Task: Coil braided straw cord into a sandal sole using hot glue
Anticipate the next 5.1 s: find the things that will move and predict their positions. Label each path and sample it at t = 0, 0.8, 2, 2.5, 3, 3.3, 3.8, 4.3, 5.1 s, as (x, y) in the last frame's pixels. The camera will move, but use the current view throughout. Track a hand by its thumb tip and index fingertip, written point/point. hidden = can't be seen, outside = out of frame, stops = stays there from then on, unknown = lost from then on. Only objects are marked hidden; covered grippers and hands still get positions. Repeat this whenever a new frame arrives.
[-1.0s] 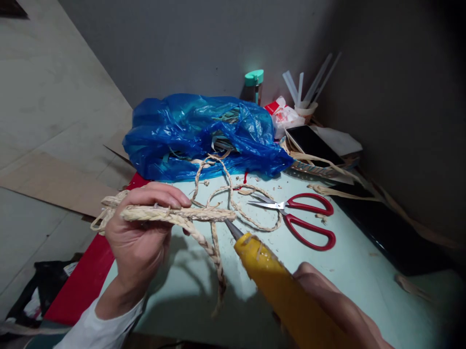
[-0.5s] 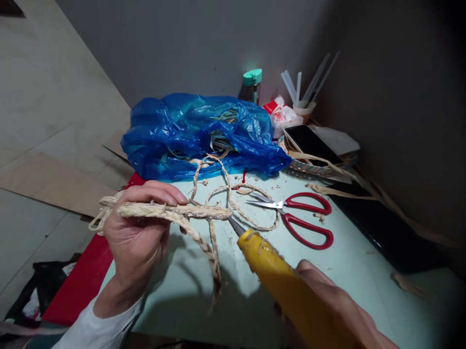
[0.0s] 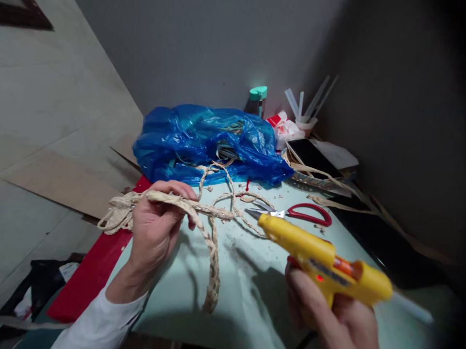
yellow hot glue gun: (324, 269) (281, 258) (278, 268) stops
coiled straw sole with trailing braided cord: (188, 205) (191, 216) (223, 225) (223, 222) (226, 224) (218, 241) (229, 233) stops
left hand: (194, 202)/(184, 199) (190, 218)/(187, 215) (220, 219)/(217, 215) (221, 218)/(218, 217) (194, 200)/(201, 190) (215, 214)/(223, 217) (219, 213)/(224, 215) (221, 233)/(224, 227) (219, 234)/(221, 229)
right hand: (298, 267)/(287, 281) (281, 267)/(292, 270) (266, 259)/(248, 240) (253, 252)/(243, 232) (257, 240)/(250, 228) (249, 244)/(239, 233) (267, 235)/(252, 221) (260, 235)/(249, 220) (254, 238)/(245, 222)

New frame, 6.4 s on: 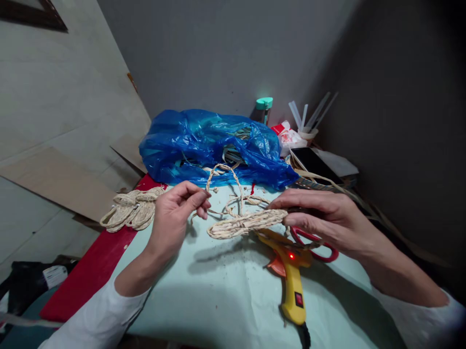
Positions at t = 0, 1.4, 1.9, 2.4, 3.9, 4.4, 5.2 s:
coiled straw sole with trailing braided cord: (246, 224) (246, 236) (243, 235) (245, 238) (240, 233) (241, 183) (146, 221)
left hand: (207, 191)/(205, 197) (247, 241)/(245, 236) (241, 237)/(243, 233) (242, 239)/(244, 238) (238, 215)/(240, 199) (167, 182)/(158, 188) (134, 146)/(135, 186)
right hand: (282, 218)/(269, 211) (264, 244)/(244, 236) (259, 245)/(260, 235) (265, 242)/(258, 239) (270, 208)/(263, 202) (284, 157)/(274, 161) (152, 149)/(148, 166)

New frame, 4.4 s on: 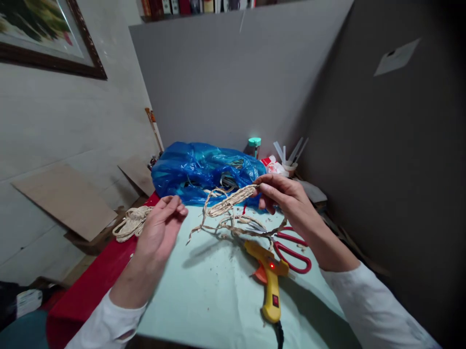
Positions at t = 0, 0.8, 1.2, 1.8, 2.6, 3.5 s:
coiled straw sole with trailing braided cord: (232, 201) (171, 219) (173, 232) (189, 239) (198, 244) (196, 186)
left hand: (180, 198)/(173, 201) (170, 174)/(165, 198) (187, 200)/(190, 194) (194, 216)/(195, 214) (200, 223)/(199, 220) (196, 167)/(193, 164)
right hand: (259, 185)/(254, 187) (181, 176)/(177, 186) (190, 196)/(186, 199) (199, 207)/(202, 200) (248, 207)/(249, 213) (239, 75)/(225, 70)

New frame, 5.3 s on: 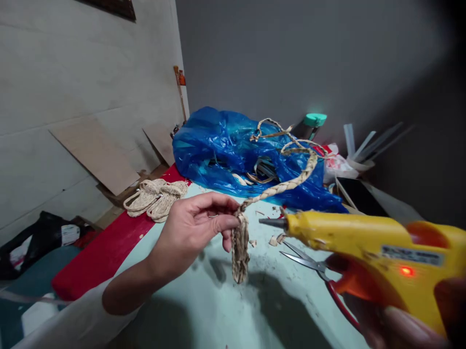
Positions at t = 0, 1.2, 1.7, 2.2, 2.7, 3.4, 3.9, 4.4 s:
coiled straw sole with trailing braided cord: (240, 246) (250, 267) (260, 282) (266, 282) (265, 272) (269, 305) (277, 296) (289, 306)
left hand: (240, 218)/(239, 212) (250, 238)/(245, 230) (266, 260)/(260, 254) (267, 263)/(261, 256) (264, 265)/(259, 260) (275, 259)/(272, 233) (244, 216)/(234, 215) (260, 256)/(261, 250)

